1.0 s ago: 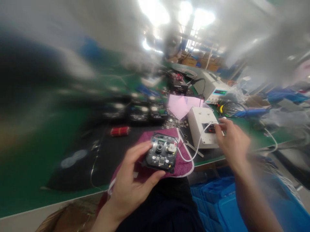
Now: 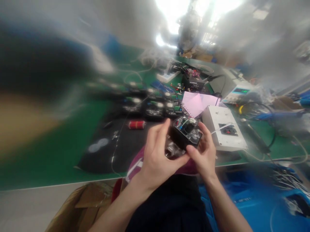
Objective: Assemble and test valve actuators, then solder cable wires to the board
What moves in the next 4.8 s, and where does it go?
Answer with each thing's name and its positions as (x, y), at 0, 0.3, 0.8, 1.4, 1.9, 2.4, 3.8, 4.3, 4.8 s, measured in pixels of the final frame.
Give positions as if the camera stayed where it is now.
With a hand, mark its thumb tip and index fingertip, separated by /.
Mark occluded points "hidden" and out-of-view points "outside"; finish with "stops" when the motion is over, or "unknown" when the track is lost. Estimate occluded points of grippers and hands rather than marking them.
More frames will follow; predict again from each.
left hand: (186, 151)/(169, 121) (173, 139)/(172, 124) (180, 137)/(178, 122) (179, 133)/(177, 120) (178, 133)/(176, 120) (179, 133)/(176, 121) (179, 140)/(178, 123) stops
right hand: (185, 147)/(200, 125) (190, 134)/(192, 124) (193, 130)/(188, 123) (193, 129)/(188, 124) (194, 128)/(188, 124) (194, 128)/(187, 125) (193, 132)/(190, 124) stops

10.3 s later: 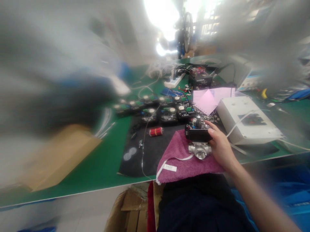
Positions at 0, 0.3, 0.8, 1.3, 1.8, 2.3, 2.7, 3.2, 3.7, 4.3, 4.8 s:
black valve actuator with steel valve and white cable: (199, 137) (198, 137) (199, 137) (200, 137) (203, 136) (209, 135) (222, 140) stops
right hand: (209, 129)/(205, 121) (209, 129)/(205, 122) (209, 129)/(205, 121) (210, 130)/(205, 121) (218, 134)/(208, 122) (210, 150)/(226, 126) (236, 143)/(224, 127) (238, 144)/(229, 125) (240, 145)/(228, 127) stops

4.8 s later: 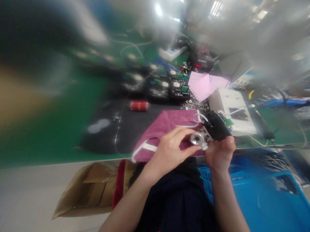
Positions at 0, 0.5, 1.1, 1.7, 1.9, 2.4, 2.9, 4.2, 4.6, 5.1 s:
black valve actuator with steel valve and white cable: (213, 129) (213, 129) (213, 129) (212, 128) (205, 128) (188, 121) (189, 121) (201, 122) (204, 127) (196, 128)
left hand: (199, 147)/(197, 135) (199, 147)/(198, 135) (199, 148)/(198, 135) (201, 149)/(196, 131) (208, 152)/(190, 111) (194, 113)/(181, 101) (188, 112)/(177, 102) (206, 135)/(216, 101) (204, 143)/(213, 122) (105, 127)/(104, 120)
right hand: (230, 135)/(220, 117) (230, 135)/(217, 119) (229, 134)/(218, 118) (230, 135)/(219, 117) (213, 132)/(219, 118) (203, 123)/(202, 114) (212, 124)/(205, 119) (215, 128)/(210, 123) (215, 129)/(210, 121) (216, 128)/(212, 121)

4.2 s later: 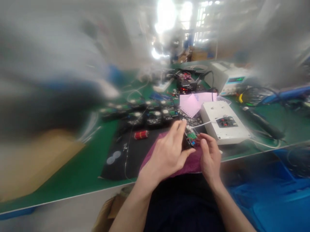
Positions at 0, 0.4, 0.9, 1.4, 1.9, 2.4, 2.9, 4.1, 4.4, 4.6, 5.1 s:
black valve actuator with steel valve and white cable: (189, 137) (193, 142) (186, 144) stops
round translucent plastic cap: (111, 160) (111, 160) (112, 160) (149, 145) (172, 144) (173, 144) (173, 145) stops
round translucent plastic cap: (117, 155) (117, 155) (117, 155) (117, 155) (117, 155) (117, 155) (117, 155) (117, 155) (103, 165) (109, 165) (132, 163)
left hand: (192, 150)/(187, 121) (189, 157)/(191, 138) (118, 158)/(118, 152) (147, 158)/(147, 148) (170, 155)/(176, 146) (170, 154)/(176, 146) (171, 157)/(176, 146) (118, 159)/(115, 152) (116, 159)/(115, 153) (114, 161)/(115, 157) (146, 163)/(143, 152)
right hand: (203, 141)/(200, 136) (202, 142)/(200, 134) (202, 141)/(201, 134) (229, 131)/(227, 124) (220, 125)/(220, 121) (219, 125)/(221, 124) (216, 124)/(220, 125) (226, 107)/(225, 106) (225, 107)/(225, 108) unknown

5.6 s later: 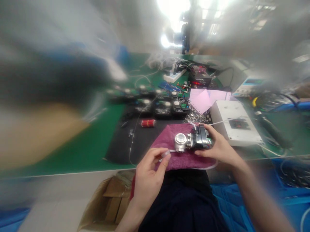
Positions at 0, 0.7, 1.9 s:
black valve actuator with steel valve and white cable: (195, 139) (187, 153) (178, 150)
round translucent plastic cap: (181, 138) (170, 141) (164, 141)
left hand: (168, 157)/(166, 152) (167, 162)/(176, 158) (172, 159)/(164, 149)
right hand: (195, 153)/(199, 125) (188, 146)/(188, 142) (179, 142)/(181, 145)

